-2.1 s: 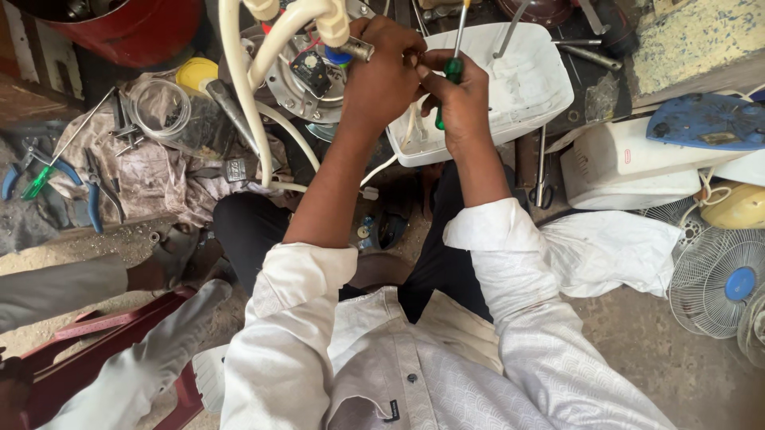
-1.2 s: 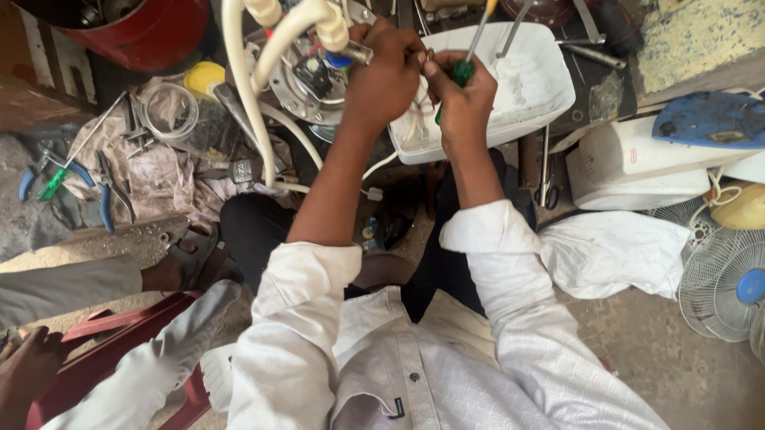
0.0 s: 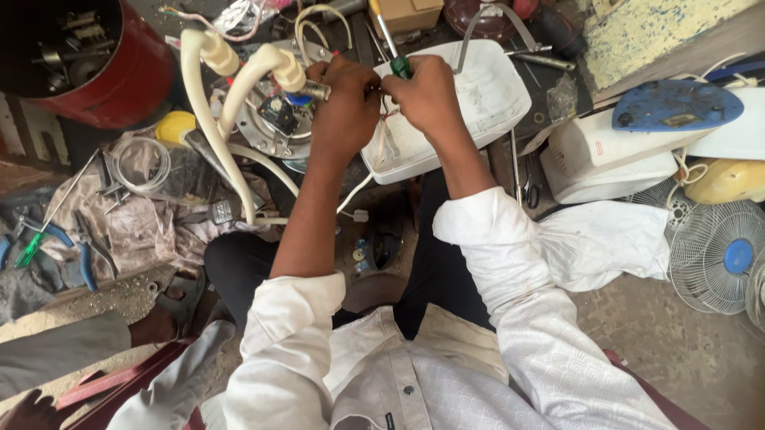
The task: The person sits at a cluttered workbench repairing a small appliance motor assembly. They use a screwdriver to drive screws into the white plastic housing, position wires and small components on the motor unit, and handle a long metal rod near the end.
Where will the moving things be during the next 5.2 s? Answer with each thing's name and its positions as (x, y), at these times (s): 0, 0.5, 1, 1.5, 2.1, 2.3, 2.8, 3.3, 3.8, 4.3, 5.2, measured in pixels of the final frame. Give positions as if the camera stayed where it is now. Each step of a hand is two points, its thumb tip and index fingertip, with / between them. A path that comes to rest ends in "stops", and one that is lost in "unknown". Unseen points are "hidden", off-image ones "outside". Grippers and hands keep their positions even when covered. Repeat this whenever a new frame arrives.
long green-handled screwdriver with yellow sleeve: (381, 20) (374, 24) (371, 41) (375, 47) (358, 33) (347, 35) (353, 37) (348, 28) (335, 28) (405, 73) (348, 64)
left hand: (375, 89)/(377, 89) (371, 95)/(376, 90) (373, 82)/(373, 74) (371, 86)/(370, 78) (370, 87)/(369, 78) (371, 83)/(368, 76) (369, 77)/(368, 68) (380, 91)/(370, 57) (366, 82)/(369, 58) (368, 84)/(371, 77) (377, 76)/(373, 75)
right hand: (387, 82)/(400, 95) (378, 82)/(394, 80) (387, 80)/(394, 86) (385, 76)/(392, 62) (385, 81)/(391, 53) (387, 77)/(390, 57) (379, 79)/(394, 66) (383, 83)/(388, 61) (382, 79)/(387, 54) (411, 126)/(424, 107) (384, 92)/(382, 74)

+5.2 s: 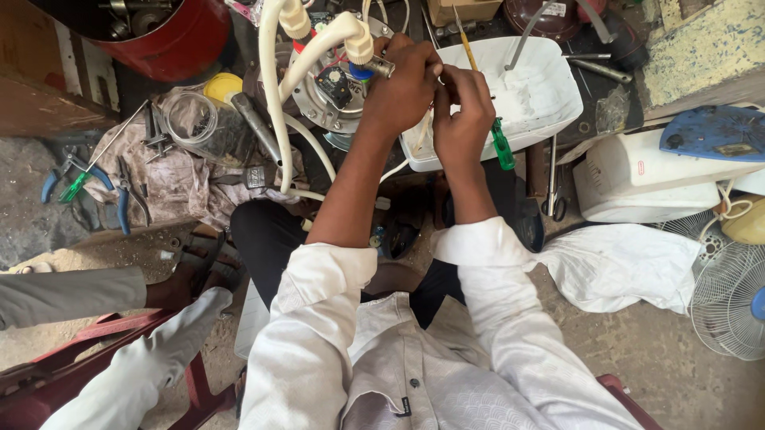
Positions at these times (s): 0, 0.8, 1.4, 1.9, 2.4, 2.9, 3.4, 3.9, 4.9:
thin appliance wires with small connector: (435, 90) (435, 92) (442, 93) (439, 86) (434, 74) (434, 86) (427, 99) (423, 103) (422, 106)
left hand: (437, 67)/(433, 66) (430, 70)/(437, 46) (429, 67)/(430, 45) (428, 79)/(431, 49) (432, 77)/(435, 47) (429, 75)/(434, 45) (427, 74)/(431, 72) (425, 76)/(430, 79) (424, 92)/(429, 86)
right hand: (441, 84)/(443, 66) (443, 86)/(439, 70) (445, 61)/(447, 73) (438, 69)/(442, 78) (436, 71)/(446, 65) (432, 83)/(435, 72) (432, 89)/(435, 85) (434, 100)/(431, 89) (430, 90)/(436, 101)

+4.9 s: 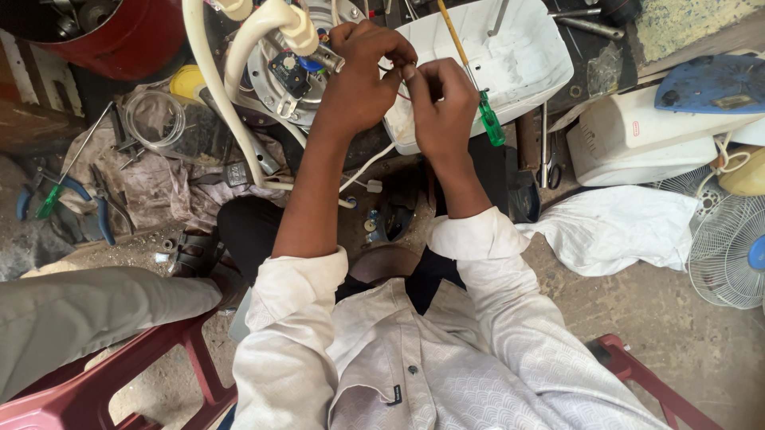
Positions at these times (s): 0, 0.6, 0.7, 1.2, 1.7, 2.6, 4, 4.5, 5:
long green-handled screwdriver with yellow sleeve: (460, 51) (460, 51) (460, 51) (460, 53) (486, 92) (470, 160) stops
thin appliance wires with small connector: (403, 86) (407, 86) (407, 85) (417, 77) (412, 72) (409, 81) (410, 79) stops
left hand: (403, 70)/(408, 63) (394, 68)/(404, 65) (394, 70)/(402, 66) (414, 54)/(413, 57) (408, 56)/(412, 44) (406, 63)/(409, 51) (403, 61)/(409, 53) (403, 62)/(408, 53) (413, 65)/(413, 53)
right hand: (410, 67)/(417, 78) (416, 62)/(410, 74) (418, 60)/(411, 70) (462, 94)/(488, 65) (488, 163)/(503, 137) (496, 242)/(506, 218) (505, 237)/(529, 220) (500, 234)/(518, 224) (505, 228)/(521, 218)

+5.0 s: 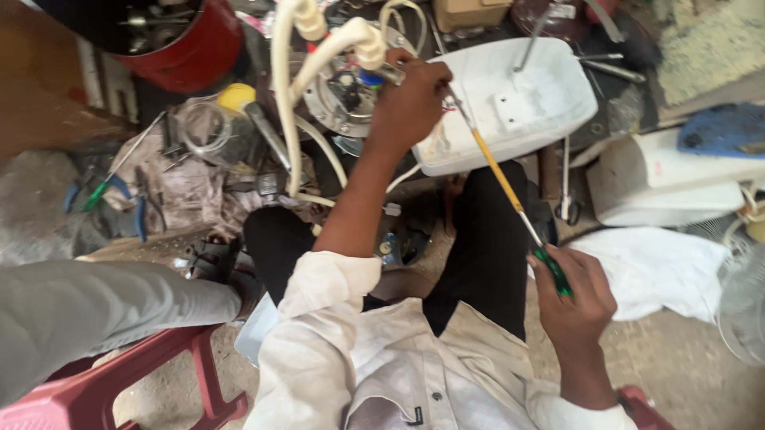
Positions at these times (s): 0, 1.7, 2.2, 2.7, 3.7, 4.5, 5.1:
long green-handled screwdriver with yellow sleeve: (504, 184) hidden hidden (520, 172) (515, 166) (503, 172) (503, 172)
thin appliance wires with small connector: (447, 104) (449, 81) (453, 81) (454, 82) (452, 75) (443, 84) (443, 84)
left hand: (446, 90)/(447, 79) (446, 70)/(449, 59) (449, 67)/(452, 57) (449, 68)/(452, 54) (447, 63)/(449, 51) (439, 70)/(443, 56) (440, 73)/(442, 61)

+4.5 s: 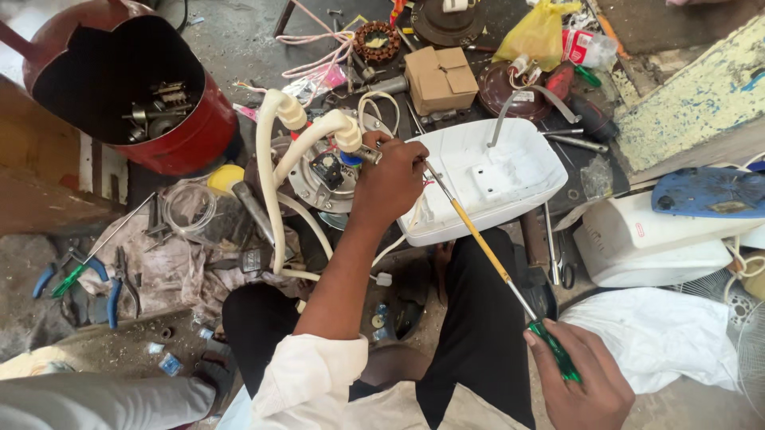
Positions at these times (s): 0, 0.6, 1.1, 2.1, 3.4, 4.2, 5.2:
right hand: (531, 338)/(548, 324) (532, 336)/(549, 320) (538, 335)/(551, 322) (530, 335)/(551, 316) (547, 318)/(567, 298) (559, 315)/(571, 295) (538, 314)/(558, 296)

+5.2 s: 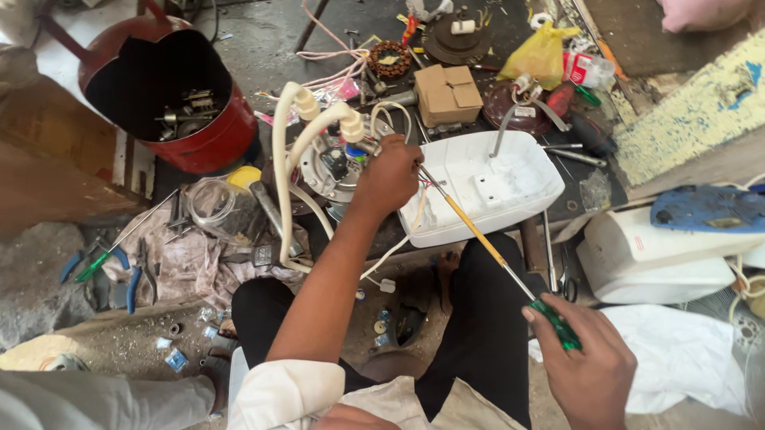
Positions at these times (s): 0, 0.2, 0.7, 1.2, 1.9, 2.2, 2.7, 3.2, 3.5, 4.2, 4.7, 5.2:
long green-handled screwdriver with yellow sleeve: (488, 245) (483, 249) (493, 249) (474, 237) (490, 238) (494, 242) (494, 200) (470, 170) (467, 162) (453, 151) stops
thin appliance wires with small connector: (423, 180) (422, 181) (426, 181) (425, 180) (431, 179) (431, 179) (421, 179) (424, 175) (429, 174) (426, 181) (427, 186) (435, 171)
left hand: (410, 170)/(417, 165) (410, 170)/(416, 167) (419, 171)/(424, 165) (411, 167)/(418, 160) (419, 165)/(424, 161) (421, 167)/(425, 164) (419, 167)/(421, 159) (418, 173)/(427, 161) (424, 171)/(434, 157) (421, 171)/(430, 143) (420, 174)/(429, 147) (419, 165)/(432, 140)
right hand: (532, 313)/(552, 296) (536, 307)/(537, 298) (554, 311)/(555, 302) (538, 308)/(541, 298) (548, 302)/(564, 293) (550, 308)/(567, 301) (531, 264)/(540, 261) (498, 212)/(510, 208) (491, 195)/(499, 190) (431, 178)/(430, 175) (433, 168)/(428, 178) (448, 148)/(450, 158)

